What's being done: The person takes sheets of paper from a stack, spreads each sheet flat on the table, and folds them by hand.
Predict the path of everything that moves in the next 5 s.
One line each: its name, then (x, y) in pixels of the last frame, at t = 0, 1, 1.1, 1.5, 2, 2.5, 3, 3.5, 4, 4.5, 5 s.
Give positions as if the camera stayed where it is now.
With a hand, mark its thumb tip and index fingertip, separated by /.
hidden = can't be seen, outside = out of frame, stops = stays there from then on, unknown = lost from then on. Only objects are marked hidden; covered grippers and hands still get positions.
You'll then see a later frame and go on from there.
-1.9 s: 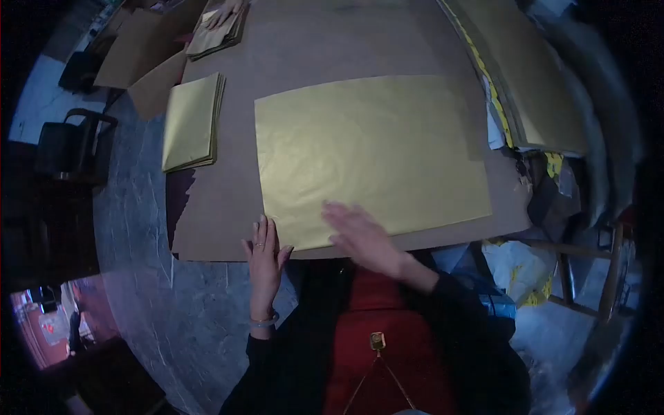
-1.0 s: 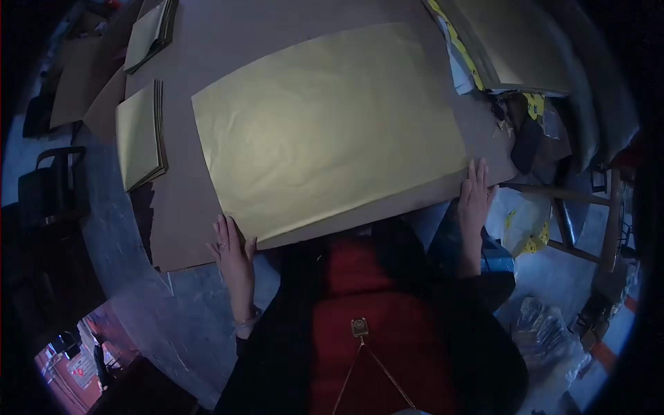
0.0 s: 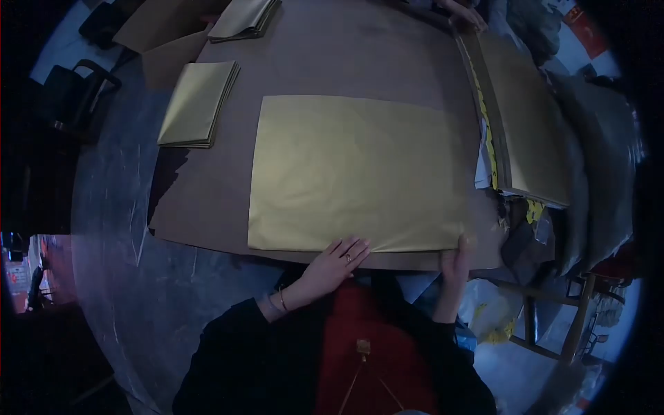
gold paper sheet: (360, 174) (309, 171) (307, 171) (310, 171) (307, 171) (308, 170) (306, 171) (296, 175) (300, 174) (305, 172) (306, 168)
left hand: (352, 274)/(367, 249) (358, 272)/(369, 258) (357, 275)/(370, 259) (364, 275)/(377, 257) (357, 273)/(372, 256) (360, 273)/(372, 258) (355, 279)/(369, 261) (260, 256)/(255, 246) (260, 258)/(259, 244) (259, 258)/(256, 242) (271, 253)/(266, 243)
right hand: (467, 234)/(459, 224) (270, 247)/(253, 224) (270, 246)/(253, 224) (266, 249)/(248, 229) (265, 248)/(247, 230) (265, 248)/(247, 228) (266, 249)/(247, 229) (264, 252)/(252, 222) (268, 252)/(258, 220) (270, 250)/(260, 220) (271, 247)/(259, 219)

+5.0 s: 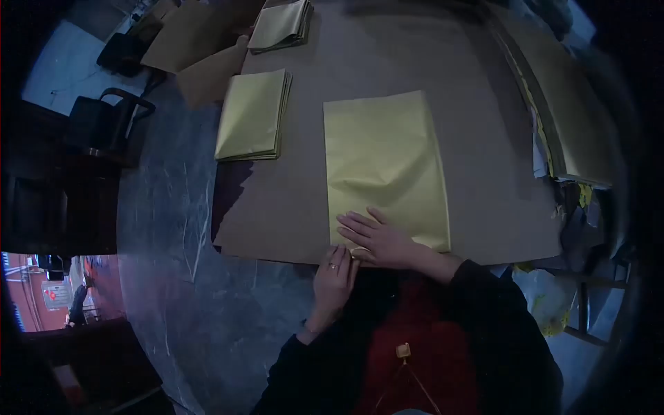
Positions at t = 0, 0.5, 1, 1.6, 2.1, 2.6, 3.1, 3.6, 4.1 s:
left hand: (354, 261)/(349, 251) (365, 255)/(355, 244) (373, 251)/(356, 236) (372, 252)/(356, 232) (372, 253)/(355, 233) (370, 251)/(356, 231) (390, 250)/(358, 228) (399, 251)/(364, 217) (399, 254)/(378, 218)
right hand: (355, 255)/(341, 227) (392, 201)/(386, 173) (403, 180)/(398, 154) (415, 126)/(414, 105) (425, 163)/(430, 138) (440, 242)/(445, 211) (441, 244)/(444, 211) (424, 266)/(422, 235) (446, 270)/(447, 244)

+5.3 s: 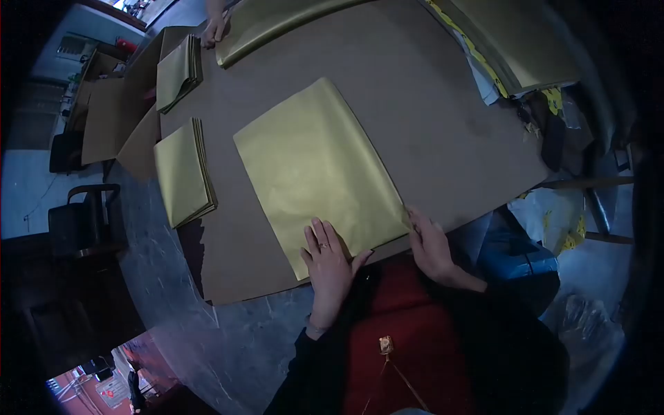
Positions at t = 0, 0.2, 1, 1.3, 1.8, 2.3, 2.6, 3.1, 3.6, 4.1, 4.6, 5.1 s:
gold paper sheet: (320, 176) (320, 177) (339, 173) (337, 173) (339, 173) (339, 174) (338, 174) (337, 174) (338, 176) (333, 180) stops
left hand: (367, 251)/(324, 225) (367, 251)/(324, 225) (395, 249)/(393, 221) (411, 248)/(413, 222) (411, 246)/(415, 223) (417, 249)/(426, 222) (421, 247)/(431, 220) (422, 246)/(430, 220) (425, 250)/(434, 221) (358, 271)/(350, 239) (342, 272)/(341, 253) (315, 254)/(311, 246)
right hand: (414, 234)/(408, 208) (415, 230)/(412, 205) (430, 221)/(429, 226) (427, 222)/(429, 227) (422, 201)/(436, 202) (419, 201)/(434, 198) (410, 182)/(426, 178) (371, 117)/(383, 103) (350, 64)/(359, 63) (385, 145)/(369, 121) (390, 152)/(371, 126) (409, 163)/(389, 150)

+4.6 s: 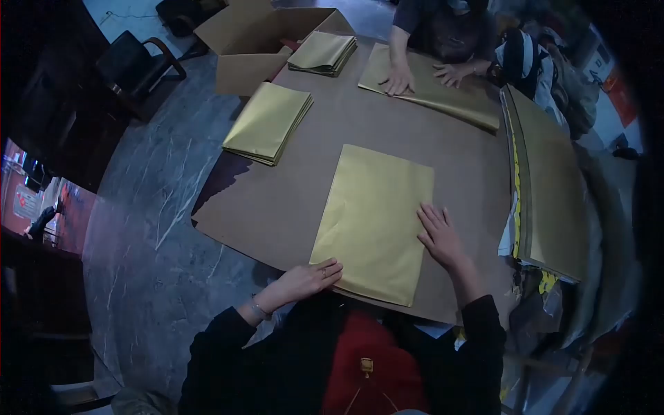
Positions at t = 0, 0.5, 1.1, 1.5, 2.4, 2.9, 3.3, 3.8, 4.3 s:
gold paper sheet: (376, 223) (381, 219) (379, 205) (377, 205) (381, 201) (379, 201) stops
left hand: (327, 287)/(339, 273) (343, 254)/(344, 246) (319, 205)/(329, 206) (334, 223)/(325, 215) (335, 217)/(330, 212) (378, 212)/(374, 187) (385, 208)/(377, 181) (386, 207)/(377, 181) (407, 200)/(406, 176)
right hand: (420, 235)/(422, 210) (428, 251)/(422, 233) (428, 222)/(426, 226) (426, 219)/(432, 227) (425, 214)/(427, 197) (414, 211)/(423, 192) (416, 206)/(423, 187) (416, 202)/(423, 183) (414, 200)/(420, 181)

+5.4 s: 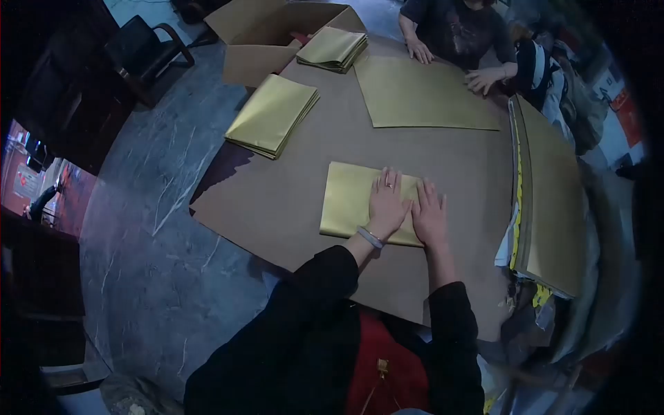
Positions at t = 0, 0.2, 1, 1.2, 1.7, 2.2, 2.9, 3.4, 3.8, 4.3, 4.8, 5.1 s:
left hand: (409, 198)/(397, 171) (392, 191)/(372, 165) (359, 178)/(326, 160) (358, 178)/(334, 158) (363, 185)/(360, 165) (364, 185)/(359, 167) (348, 237)/(364, 194) (348, 239)/(359, 185) (341, 244)/(359, 184) (340, 245)/(359, 185) (348, 241)/(358, 191) (365, 254)/(370, 255)
right hand: (415, 202)/(421, 183) (417, 204)/(422, 183) (416, 203)/(421, 184) (413, 203)/(421, 185) (365, 189)/(368, 169) (412, 192)/(421, 175) (412, 193)/(420, 176) (355, 203)/(365, 182) (396, 216)/(408, 196) (420, 220)/(439, 203) (455, 228)/(458, 220) (428, 240)/(431, 248)

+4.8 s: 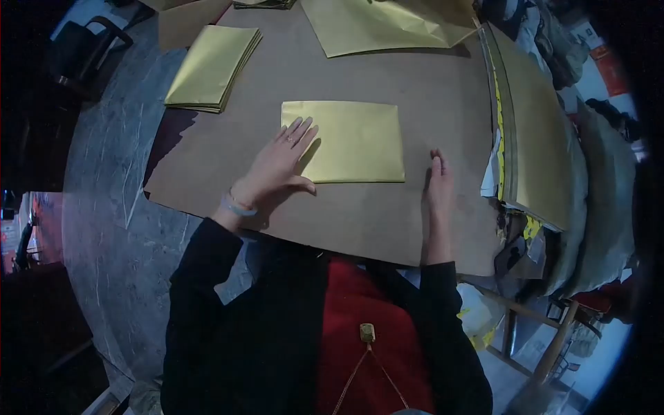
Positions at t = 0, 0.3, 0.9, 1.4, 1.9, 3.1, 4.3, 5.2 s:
gold paper sheet: (343, 141) (340, 141) (330, 166) (335, 195) (332, 194) (326, 194) (210, 64) (237, 65)
left hand: (315, 186)/(317, 128) (336, 198)/(343, 198) (318, 209)/(319, 205) (311, 224)/(312, 222) (290, 222)/(285, 233) (278, 226)/(276, 216) (167, 91)/(170, 88) (285, 151)/(285, 126)
right hand: (435, 158)/(436, 149) (405, 173)/(409, 181) (356, 203)/(363, 207) (301, 124)/(299, 127) (303, 118)/(305, 121) (303, 119)/(300, 122) (374, 110)/(372, 106) (368, 111)/(365, 107)

